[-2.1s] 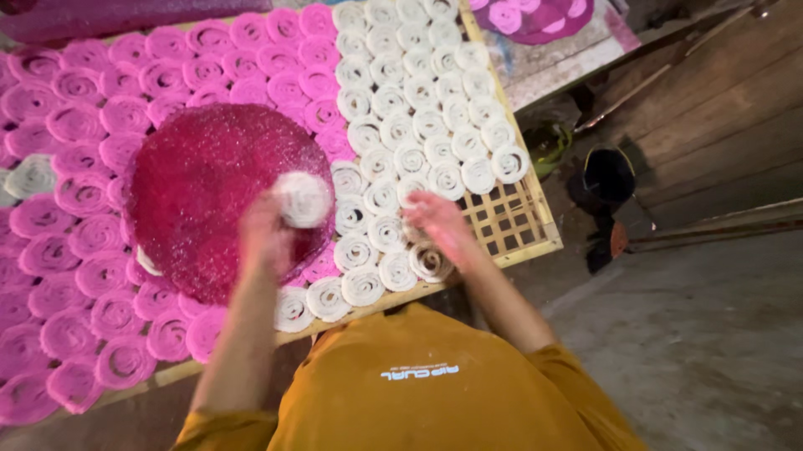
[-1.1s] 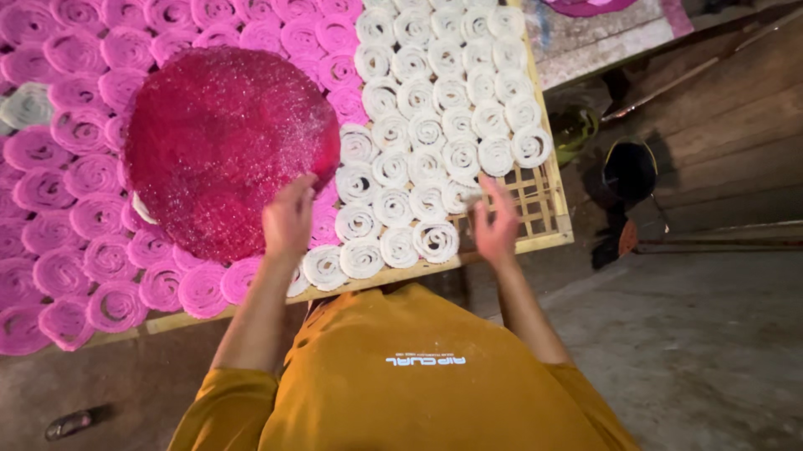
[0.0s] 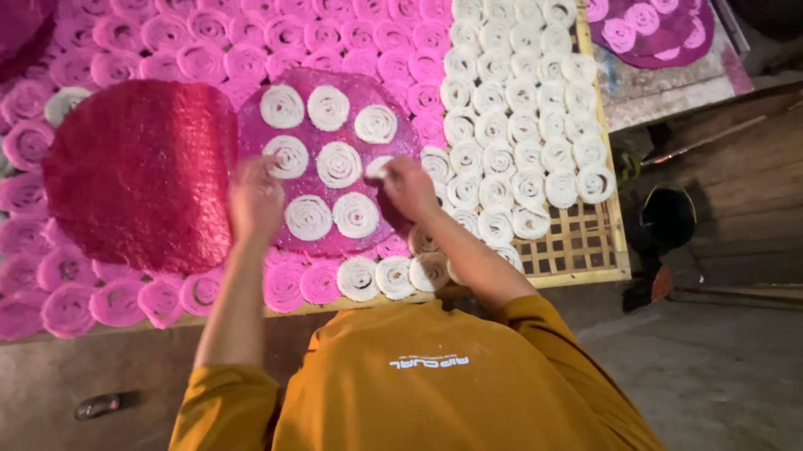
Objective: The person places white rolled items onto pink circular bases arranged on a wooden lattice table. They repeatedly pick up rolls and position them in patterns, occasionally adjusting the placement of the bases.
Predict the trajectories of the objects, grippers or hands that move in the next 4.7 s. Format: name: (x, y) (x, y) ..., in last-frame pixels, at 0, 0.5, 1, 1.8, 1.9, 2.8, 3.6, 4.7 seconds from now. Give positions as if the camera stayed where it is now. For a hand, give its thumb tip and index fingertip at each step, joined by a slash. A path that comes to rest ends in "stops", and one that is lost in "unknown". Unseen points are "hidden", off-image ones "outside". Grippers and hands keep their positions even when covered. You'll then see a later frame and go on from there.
white spiral roll: (380, 168) (533, 210) (519, 236) (518, 249) stops
white spiral roll: (339, 164) (339, 164) (334, 157) (552, 218) (560, 207) (550, 199) (546, 215) (546, 215)
white spiral roll: (355, 214) (355, 214) (355, 214) (355, 214) (355, 214) (357, 209) (546, 228) (549, 252)
white spiral roll: (375, 124) (375, 124) (375, 124) (375, 124) (375, 124) (375, 124) (375, 124) (581, 197)
white spiral roll: (327, 108) (327, 108) (327, 108) (327, 108) (327, 108) (327, 108) (327, 108) (306, 96)
left hand: (269, 186)/(276, 168) (323, 158)/(311, 126) (314, 157)/(303, 141) (365, 214)/(360, 178) (344, 211)/(348, 185) (351, 209)/(342, 191) (335, 103)/(328, 74) (307, 101)/(290, 69)
right hand: (387, 175)/(387, 167) (545, 212)/(536, 203) (522, 238)/(533, 222) (556, 221)/(557, 205) (564, 210)/(567, 193) (551, 202)/(563, 188) (548, 229)/(554, 211) (577, 199)/(588, 181)

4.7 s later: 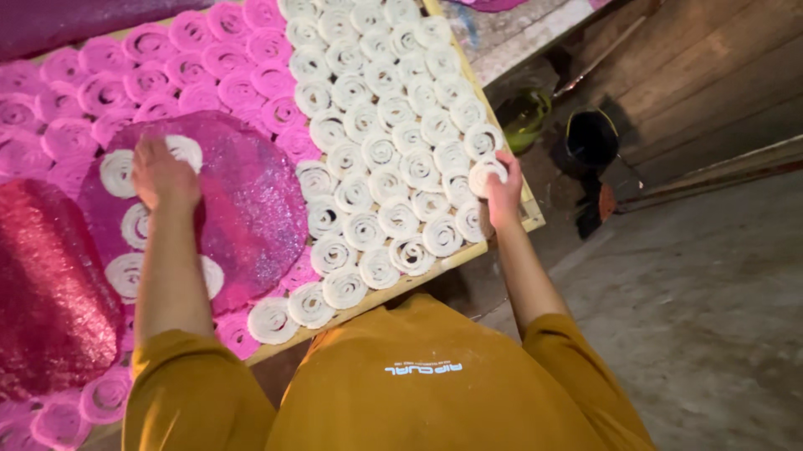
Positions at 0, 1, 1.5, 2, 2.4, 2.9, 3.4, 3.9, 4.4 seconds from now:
red round mesh mat: (45, 288) (45, 288) (45, 288) (45, 288) (45, 288) (53, 291) outside outside outside
purple round mesh mat: (198, 213) (198, 213) (198, 213) (198, 213) (198, 213) (198, 213) (198, 213) (198, 213) (149, 217)
white spiral roll: (487, 177) (495, 199) stops
white spiral roll: (181, 155) (492, 206) (513, 237) stops
white spiral roll: (120, 173) (120, 173) (120, 173) (120, 173) (120, 173) (120, 173) (120, 173) (120, 173) (90, 170)
white spiral roll: (138, 225) (138, 225) (138, 225) (138, 225) (138, 225) (138, 225) (138, 225) (138, 225) (112, 221)
white spiral roll: (128, 277) (128, 277) (128, 277) (128, 277) (128, 277) (128, 277) (128, 277) (128, 277) (111, 268)
white spiral roll: (208, 277) (208, 277) (208, 277) (208, 277) (208, 277) (208, 277) (208, 277) (208, 277) (173, 269)
left hand: (189, 158)/(157, 131) (187, 195)/(136, 176) (154, 291)/(112, 285) (70, 403)/(15, 414) outside outside outside outside (78, 262)/(58, 229)
right hand: (491, 175)/(497, 154) (501, 204)/(499, 184) (517, 206)/(527, 185) (268, 257)/(254, 244) (219, 230)/(215, 213) (247, 242)/(245, 230) (205, 282)/(209, 272) (232, 305)/(240, 296) (254, 214)/(276, 201)

